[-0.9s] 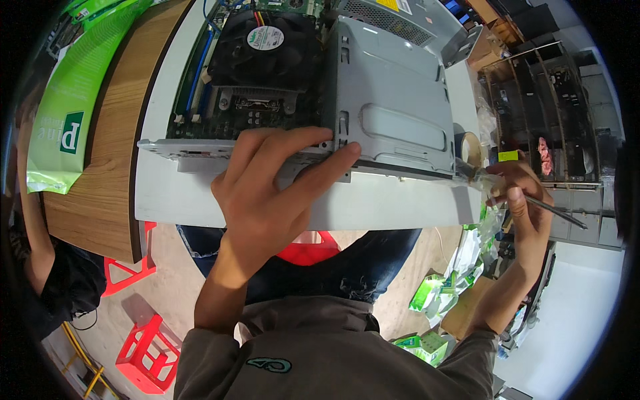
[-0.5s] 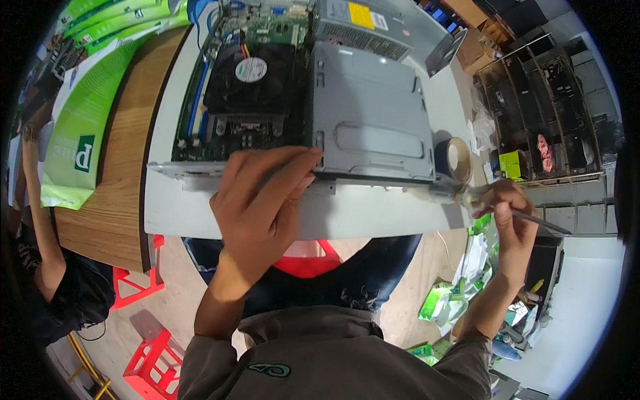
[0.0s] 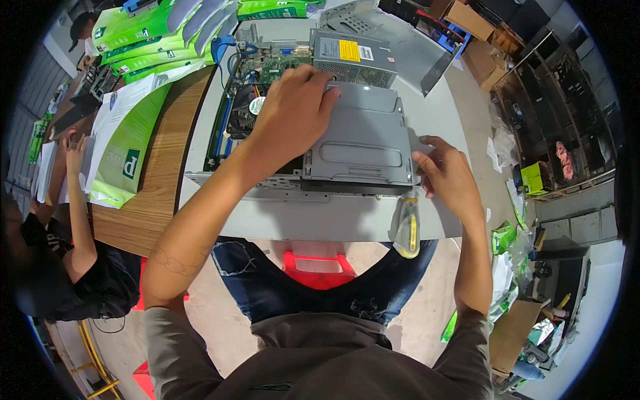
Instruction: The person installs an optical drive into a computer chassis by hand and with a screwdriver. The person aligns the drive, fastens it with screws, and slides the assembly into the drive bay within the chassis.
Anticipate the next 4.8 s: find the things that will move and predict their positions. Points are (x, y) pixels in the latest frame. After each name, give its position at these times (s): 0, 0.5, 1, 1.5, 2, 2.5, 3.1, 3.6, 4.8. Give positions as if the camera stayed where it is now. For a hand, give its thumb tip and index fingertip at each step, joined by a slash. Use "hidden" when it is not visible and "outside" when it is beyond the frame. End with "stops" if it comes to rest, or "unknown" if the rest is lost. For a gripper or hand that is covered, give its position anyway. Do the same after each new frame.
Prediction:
silver optical drive: (358, 140) (359, 141) (359, 161) (353, 201) (357, 200) (357, 275) (365, 259) (363, 240) (361, 225)
left hand: (333, 90)/(328, 81) (311, 186)/(301, 143) (285, 183)/(292, 161) (277, 182)/(291, 157) (279, 184)/(292, 162) (289, 179)/(295, 160) (275, 280)/(310, 230) (304, 220)/(333, 219) (390, 117)/(383, 107)
right hand: (420, 152)/(426, 147) (338, 95)/(345, 78) (343, 89)/(354, 84) (344, 106)/(353, 75) (377, 263)/(369, 231) (361, 323)/(377, 296) (361, 318)/(360, 312) (336, 288)/(330, 275) (344, 280)/(345, 261)

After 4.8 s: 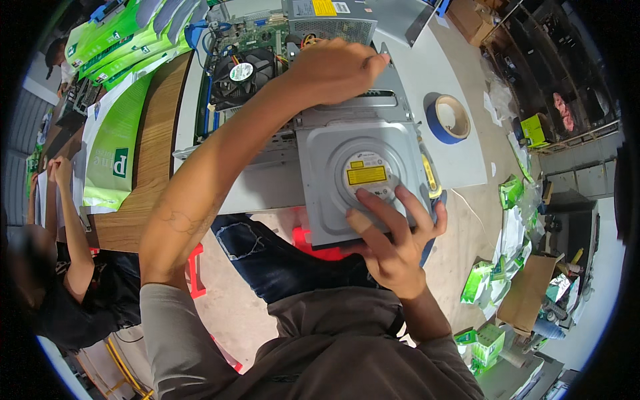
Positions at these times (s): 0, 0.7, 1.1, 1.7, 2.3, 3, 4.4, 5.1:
silver optical drive: (363, 180) (341, 135) (362, 120) (347, 92) (343, 84) (334, 100) stops
screwdriver with clear and yellow handle: (428, 170) (428, 170) (428, 170) (428, 170) (428, 170) (411, 130) (410, 143) (406, 151)
left hand: (377, 66)/(369, 59) (352, 71)/(360, 56) (349, 80)/(341, 39) (312, 154)/(286, 109) (293, 142)/(280, 120) (287, 166)/(269, 142) (282, 167)/(263, 145) (267, 171)/(244, 153)
right hand: (353, 242)/(351, 221) (335, 178)/(353, 124) (396, 163)/(447, 88) (395, 141)/(418, 95) (404, 140)/(422, 100) (417, 153)/(424, 127) (409, 164)/(417, 131) (406, 180)/(405, 148)

